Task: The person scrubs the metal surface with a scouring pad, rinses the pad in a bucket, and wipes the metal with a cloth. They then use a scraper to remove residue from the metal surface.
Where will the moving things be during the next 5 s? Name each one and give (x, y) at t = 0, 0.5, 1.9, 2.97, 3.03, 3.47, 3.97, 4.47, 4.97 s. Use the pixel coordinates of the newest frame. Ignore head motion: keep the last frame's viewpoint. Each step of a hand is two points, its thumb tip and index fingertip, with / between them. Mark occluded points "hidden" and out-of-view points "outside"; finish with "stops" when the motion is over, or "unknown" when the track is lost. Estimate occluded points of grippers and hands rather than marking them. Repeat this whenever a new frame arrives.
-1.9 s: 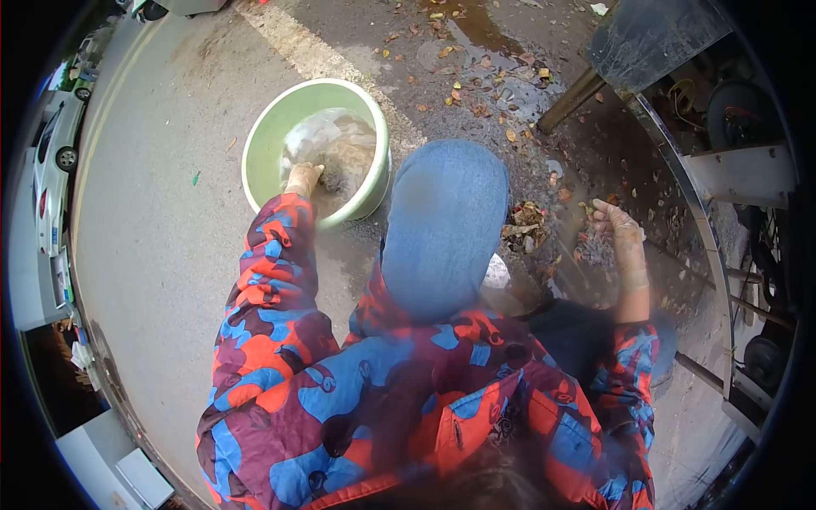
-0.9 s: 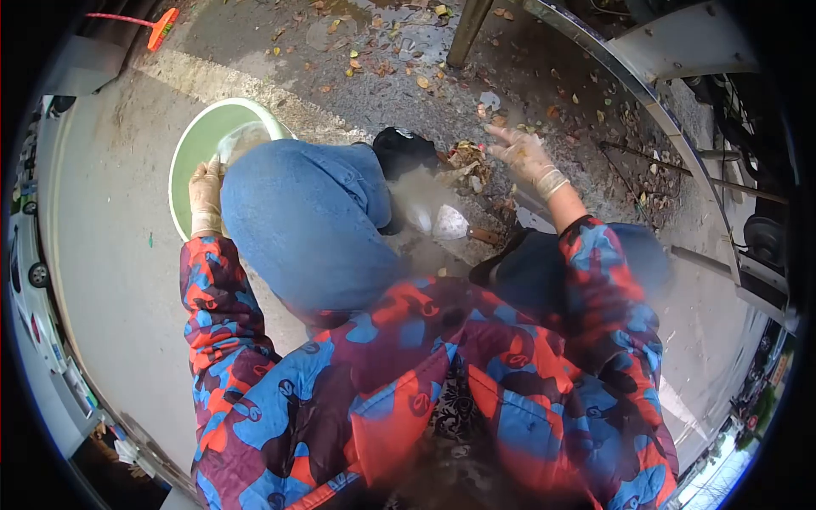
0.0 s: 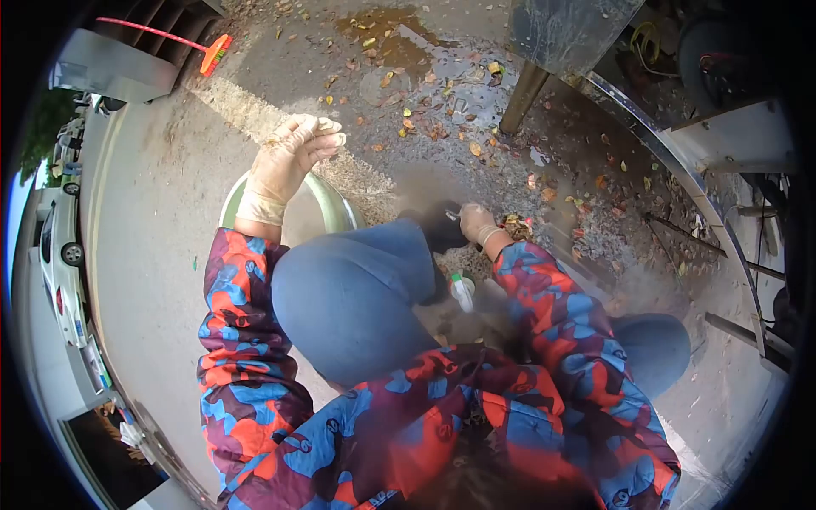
black cloth: (442, 226) (506, 260) (687, 343) (724, 343) (742, 388) (607, 442) (600, 332) (674, 328) (609, 309)
left hand: (310, 125)/(320, 119) (408, 212)/(416, 126) (603, 233)/(611, 199) (605, 170)/(590, 247) (611, 177)/(601, 261) (611, 163)/(615, 207) (596, 261)/(621, 241) (594, 290)/(589, 224) (583, 185)/(609, 200)
right hand: (464, 215)/(464, 215) (514, 213)/(497, 179) unknown

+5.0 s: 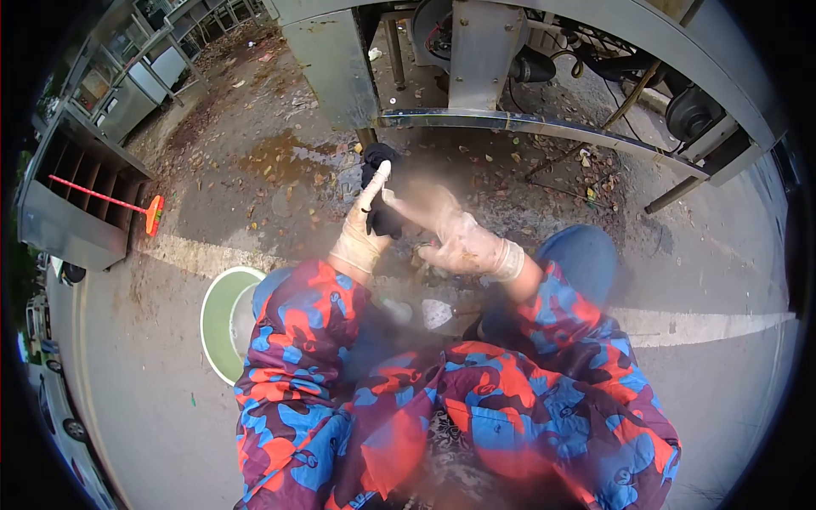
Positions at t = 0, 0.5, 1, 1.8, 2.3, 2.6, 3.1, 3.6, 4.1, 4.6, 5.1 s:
black cloth: (383, 194) (445, 223) (433, 230) (443, 213) (438, 261) (434, 211) (442, 191) (422, 189) (441, 202) (458, 213) (474, 224)
left hand: (376, 168)/(404, 166) (414, 203)/(448, 199) (445, 229)/(427, 220) (413, 189)/(457, 208) (456, 226)/(440, 224) (449, 218)/(426, 198) (413, 181)/(429, 191) (396, 161)/(387, 155) (485, 261)/(491, 252) (491, 275)/(489, 271) (486, 247)/(485, 206)
right hand: (424, 247)/(391, 198) (479, 164)/(433, 135) (425, 182)/(422, 184) (441, 161)/(418, 140) (433, 195)/(424, 194) (430, 173)/(418, 168) (447, 166)/(441, 148) (454, 167)/(434, 166) (451, 209)/(434, 204) (412, 236)/(410, 234) (472, 179)/(470, 189)

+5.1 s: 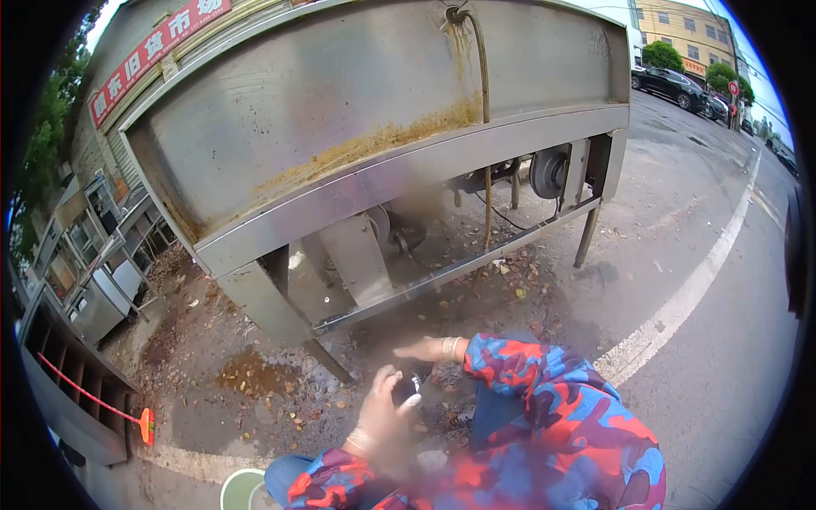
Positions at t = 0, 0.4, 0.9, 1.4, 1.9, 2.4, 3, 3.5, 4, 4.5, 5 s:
black cloth: (408, 385) (386, 390) (388, 375) (411, 374) (417, 6) (201, 107) (294, 55) (369, 21) (239, 93) (153, 160) (241, 59)
left hand: (416, 400)/(398, 374) (347, 362)/(382, 366) (363, 370)/(382, 359) (414, 391)/(409, 360) (374, 390)/(379, 374) (391, 414)/(392, 392) (381, 407)/(386, 405) (369, 414)/(380, 409) (385, 416)/(382, 402) (355, 416)/(361, 408) (355, 424)/(360, 420)
right hand: (396, 351)/(402, 357) (415, 371)/(396, 364) (406, 364)/(393, 346) (396, 354)/(386, 341) outside (205, 79)/(204, 52) (288, 70)/(286, 52) (357, 4)/outside (258, 68)/(243, 46) (144, 158)/(136, 150) (206, 50)/(215, 25)

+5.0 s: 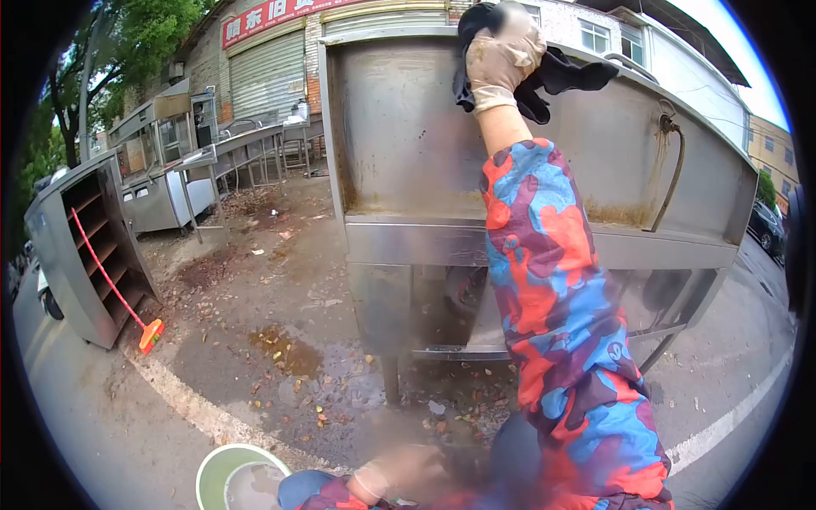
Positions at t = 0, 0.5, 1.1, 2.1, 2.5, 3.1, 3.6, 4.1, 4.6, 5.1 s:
black cloth: (516, 61) (360, 137) (442, 95) (583, 121) (642, 128) (623, 140) (635, 157) (638, 125) (635, 136) (638, 142)
left hand: (444, 467)/(445, 464) (435, 463)/(427, 458) (447, 455)/(441, 445) (467, 453)/(467, 445) (452, 463)/(446, 459) (461, 464)/(448, 449) (450, 463)/(443, 460) (475, 455)/(466, 454) (450, 463)/(444, 458) (439, 458)/(423, 442)
right hand: (480, 25)/(507, 9) (344, 126)/(326, 122) (434, 80)/(406, 53) (584, 99)/(596, 76) (648, 109)/(666, 107) (635, 112)/(653, 102) (639, 147)/(656, 134) (648, 105)/(672, 102) (653, 125)/(662, 111) (643, 139)/(660, 114)

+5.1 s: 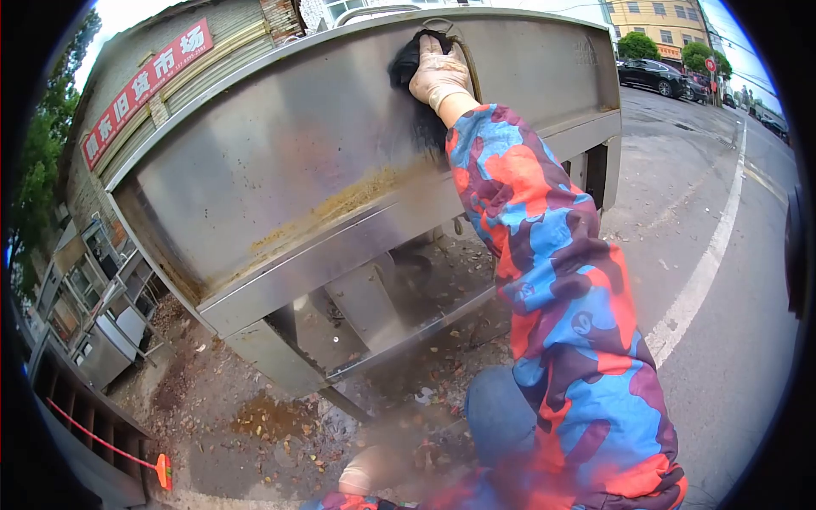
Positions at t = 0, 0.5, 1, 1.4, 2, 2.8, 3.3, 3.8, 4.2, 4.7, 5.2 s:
black cloth: (416, 79) (433, 94) (454, 129) (456, 107) (465, 112) (390, 161) (281, 179) (256, 190) (327, 159) (195, 185) (220, 251)
left hand: (399, 459)/(383, 450) (398, 461)/(383, 450) (411, 467)/(395, 451) (401, 462)/(388, 452) (403, 470)/(398, 463) (411, 481)/(398, 463) (400, 470)/(388, 464) (393, 471)/(382, 462) (390, 478)/(380, 465) (385, 470)/(376, 460) (389, 465)/(379, 460)
right hand: (419, 73)/(429, 36) (440, 81)/(459, 53) (449, 125)/(471, 120) (447, 98)/(454, 100) (471, 89)/(480, 92) (338, 178)/(369, 176) (298, 156)/(295, 136) (224, 212)/(215, 167) (328, 155)/(308, 122) (167, 185)/(155, 161) (207, 276)/(194, 275)

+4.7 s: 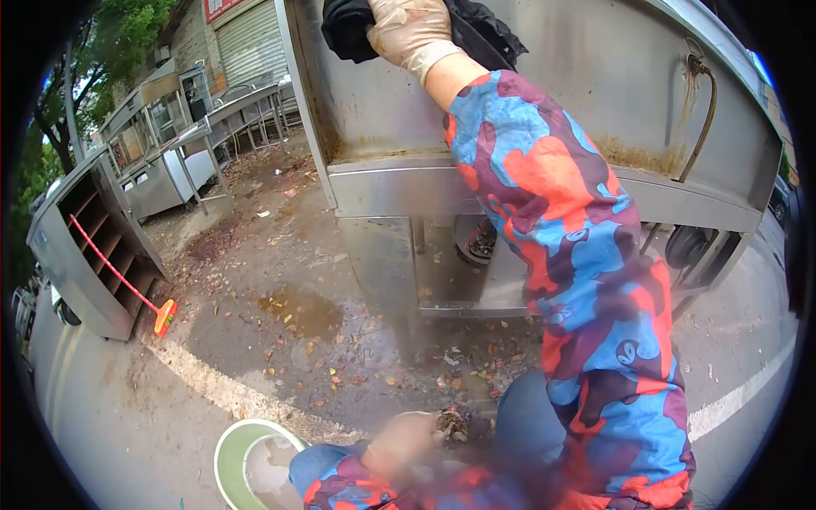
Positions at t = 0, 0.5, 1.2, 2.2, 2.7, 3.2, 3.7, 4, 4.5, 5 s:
black cloth: (408, 28) (396, 116) (348, 64) (532, 135) (596, 143) (582, 152) (408, 214) (620, 202) (466, 172) (586, 154)
left hand: (441, 437)/(433, 421) (447, 434)/(435, 422) (449, 433)/(438, 425) (460, 429)/(454, 422) (452, 437)/(442, 424) (451, 440)/(443, 428) (464, 432)/(453, 418) (455, 435)/(443, 423) (455, 435)/(442, 424) (470, 428)/(461, 417)
right hand: (370, 9)/outside (363, 136)/(342, 129) (319, 18)/outside (550, 133)/(521, 130) (620, 148)/(604, 117) (605, 175)/(603, 137) (428, 221)/(413, 208) (613, 214)/(630, 196) (485, 196)/(484, 167) (613, 158)/(609, 139)

